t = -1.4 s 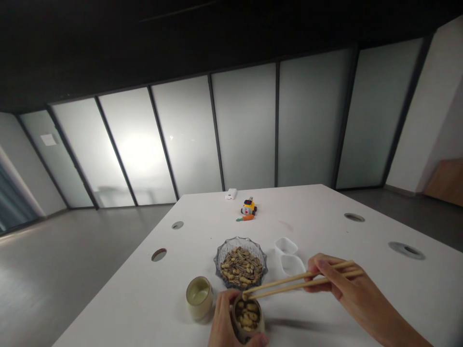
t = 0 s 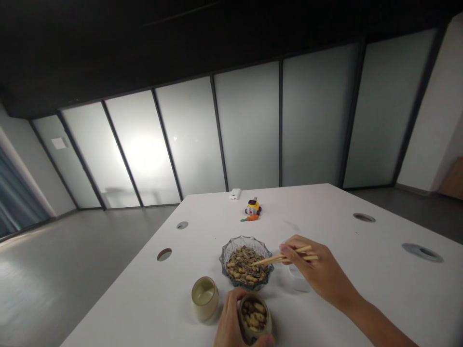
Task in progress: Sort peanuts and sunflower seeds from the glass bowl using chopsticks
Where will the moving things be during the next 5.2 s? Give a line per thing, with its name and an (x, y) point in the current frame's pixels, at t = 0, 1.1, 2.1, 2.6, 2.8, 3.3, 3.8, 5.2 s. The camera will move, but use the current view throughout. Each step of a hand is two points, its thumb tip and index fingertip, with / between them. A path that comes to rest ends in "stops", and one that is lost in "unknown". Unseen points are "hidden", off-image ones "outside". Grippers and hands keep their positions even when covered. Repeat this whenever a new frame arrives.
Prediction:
wooden chopsticks: (285, 256) (287, 265) (296, 255) (303, 261) (298, 253) (289, 260) (288, 259) (298, 262)
right hand: (279, 245)/(282, 260) (280, 255)/(285, 271) (294, 246)/(294, 260) (308, 239)/(305, 259) (300, 239)/(294, 252) (285, 246)/(282, 250) (288, 245)/(283, 247) (302, 241)/(290, 240)

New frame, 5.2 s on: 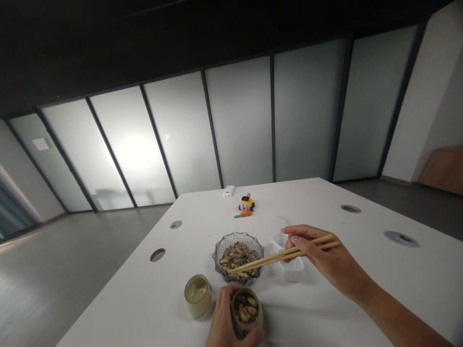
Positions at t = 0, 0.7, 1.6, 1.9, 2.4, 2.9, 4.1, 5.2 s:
wooden chopsticks: (287, 255) (271, 259) (282, 243) (288, 275) (284, 252) (268, 263) (293, 252) (288, 247)
right hand: (290, 235)/(279, 235) (275, 244)/(264, 245) (293, 225)/(284, 226) (291, 243)/(282, 246) (287, 232)/(280, 234) (271, 246)/(263, 248) (292, 231)/(288, 235) (292, 227)/(288, 231)

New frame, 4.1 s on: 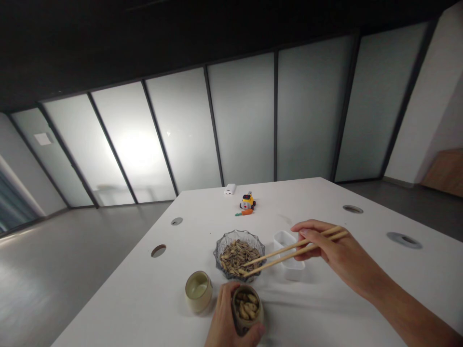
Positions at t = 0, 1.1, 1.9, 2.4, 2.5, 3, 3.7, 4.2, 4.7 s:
wooden chopsticks: (295, 251) (290, 246) (265, 254) (259, 260) (260, 259) (291, 251) (268, 258) (259, 265) (270, 250)
right hand: (295, 230)/(290, 234) (295, 226)/(291, 230) (273, 242)/(264, 244) (266, 252)/(257, 252) (265, 252)/(257, 252) (295, 231)/(286, 233) (271, 246)/(263, 248) (263, 253)/(255, 254) (277, 239)/(269, 239)

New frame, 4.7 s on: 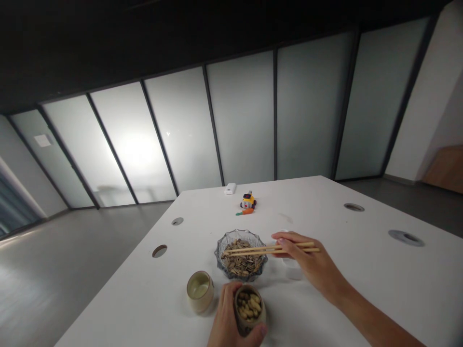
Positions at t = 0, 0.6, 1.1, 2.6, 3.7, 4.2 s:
wooden chopsticks: (272, 250) (295, 269) (270, 252) (289, 268) (272, 252) (266, 260)
right hand: (280, 239)/(271, 238) (297, 247)/(288, 249) (275, 243)/(267, 242) (292, 238)/(285, 244) (273, 240)/(266, 238) (264, 256)/(258, 261)

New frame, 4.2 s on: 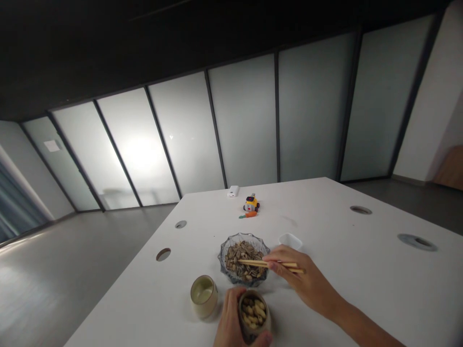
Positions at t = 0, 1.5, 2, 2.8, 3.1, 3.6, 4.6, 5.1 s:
wooden chopsticks: (271, 265) (264, 250) (286, 240) (295, 242) (286, 249) (276, 248) (286, 245) (286, 264)
right hand: (268, 261)/(262, 266) (260, 242)/(257, 250) (290, 225)/(282, 233) (295, 224)/(292, 238) (283, 232)/(283, 240) (271, 239)/(273, 252) (285, 226)/(288, 242) (285, 235)/(290, 254)

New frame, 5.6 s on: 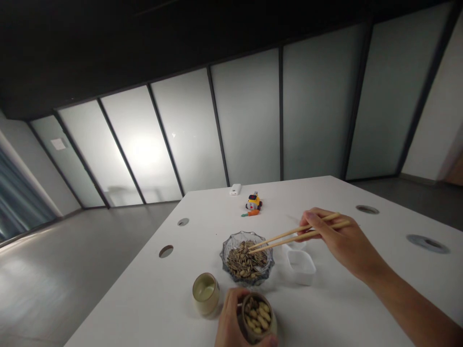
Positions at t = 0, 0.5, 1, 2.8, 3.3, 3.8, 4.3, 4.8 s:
wooden chopsticks: (297, 234) (292, 237) (296, 227) (377, 274) (355, 304) (347, 317) outside outside
ceramic cup with peanuts: (258, 319) (261, 319) (262, 321) hidden (370, 272) stops
right hand: (302, 211)/(302, 231) (299, 211)/(298, 232) (309, 215)/(295, 226) (437, 273)/(413, 263) (389, 282)/(374, 278) (366, 289)/(359, 282) (355, 302)/(348, 295) (351, 310)/(345, 304)

